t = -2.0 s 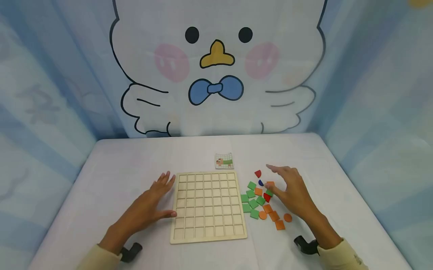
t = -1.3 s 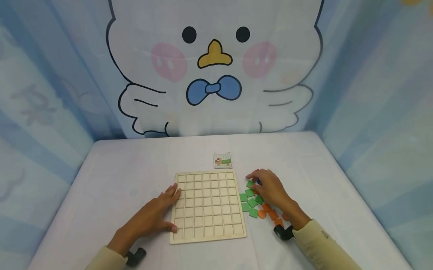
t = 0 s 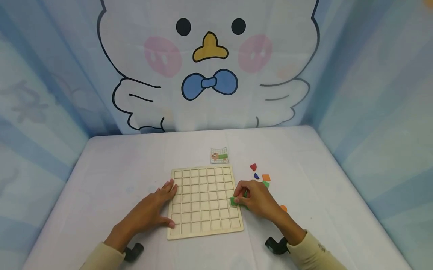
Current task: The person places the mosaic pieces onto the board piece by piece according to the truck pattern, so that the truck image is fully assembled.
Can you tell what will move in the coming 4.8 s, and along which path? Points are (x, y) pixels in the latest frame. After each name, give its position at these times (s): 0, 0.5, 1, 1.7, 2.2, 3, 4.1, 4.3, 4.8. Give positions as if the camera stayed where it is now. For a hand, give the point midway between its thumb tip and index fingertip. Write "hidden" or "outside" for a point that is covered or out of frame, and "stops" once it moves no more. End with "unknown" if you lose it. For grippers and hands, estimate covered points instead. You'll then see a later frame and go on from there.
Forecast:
green square tile: (247, 188) (247, 188) (247, 188) (247, 188) (248, 190) (231, 193) stops
right hand: (235, 198) (233, 201) (233, 200) (246, 187) (248, 188) (232, 191) (242, 191) stops

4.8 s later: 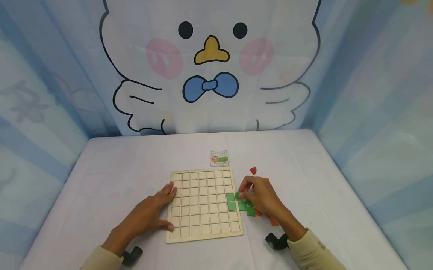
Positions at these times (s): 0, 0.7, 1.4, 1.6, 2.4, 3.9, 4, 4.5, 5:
green square tile: (239, 196) (222, 203) (222, 207) stops
green square tile: (242, 205) (242, 205) (242, 205) (242, 205) (242, 206) (222, 198) stops
right hand: (240, 194) (223, 201) (230, 198) (240, 194) (243, 203) (231, 192) (237, 192) (252, 196) (250, 200)

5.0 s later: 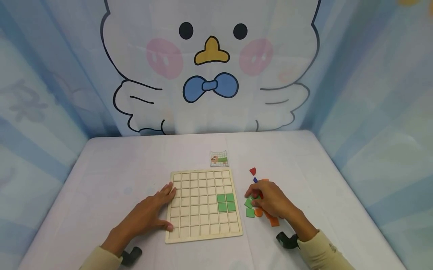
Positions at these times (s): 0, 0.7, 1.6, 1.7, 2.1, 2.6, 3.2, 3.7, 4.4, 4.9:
green square tile: (249, 202) (237, 202) (214, 206) stops
green square tile: (250, 213) (250, 213) (250, 213) (250, 213) (250, 213) (250, 213) (250, 213) (249, 213) (215, 205) (204, 208)
right hand: (250, 200) (240, 200) (216, 204) (216, 203) (216, 205) (216, 206) (240, 202) (250, 212) (217, 204) (205, 204)

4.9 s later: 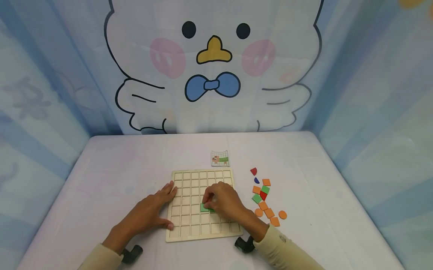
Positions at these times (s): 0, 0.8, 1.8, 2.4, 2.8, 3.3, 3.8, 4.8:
green square tile: (257, 199) hidden (248, 200) (217, 197) (212, 198) stops
right hand: (205, 203) (235, 193) (250, 197) (220, 194) (214, 197) (229, 189) (262, 184) (263, 191)

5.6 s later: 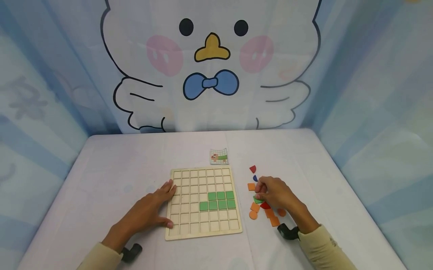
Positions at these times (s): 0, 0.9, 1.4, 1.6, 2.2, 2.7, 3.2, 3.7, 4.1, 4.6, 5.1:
green square tile: (258, 200) (223, 192) (203, 193) (203, 194) stops
orange square tile: (252, 187) (252, 187) (252, 187) (252, 187) (252, 187) (252, 186) (251, 186) (237, 187) (212, 193) (194, 204) (194, 205)
right hand: (258, 194) (225, 190) (205, 191) (205, 192) (206, 194) (234, 183) (253, 186) (239, 185) (214, 192) (196, 201) (197, 203)

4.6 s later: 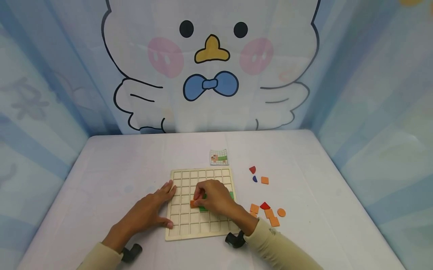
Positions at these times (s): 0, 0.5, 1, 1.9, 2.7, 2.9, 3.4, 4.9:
orange square tile: (265, 180) (265, 180) (265, 180) (264, 181) (233, 187) (222, 187) (201, 193) (194, 197)
right hand: (196, 201) (197, 203) (227, 185) (266, 179) (235, 186) (225, 187) (203, 192) (206, 189)

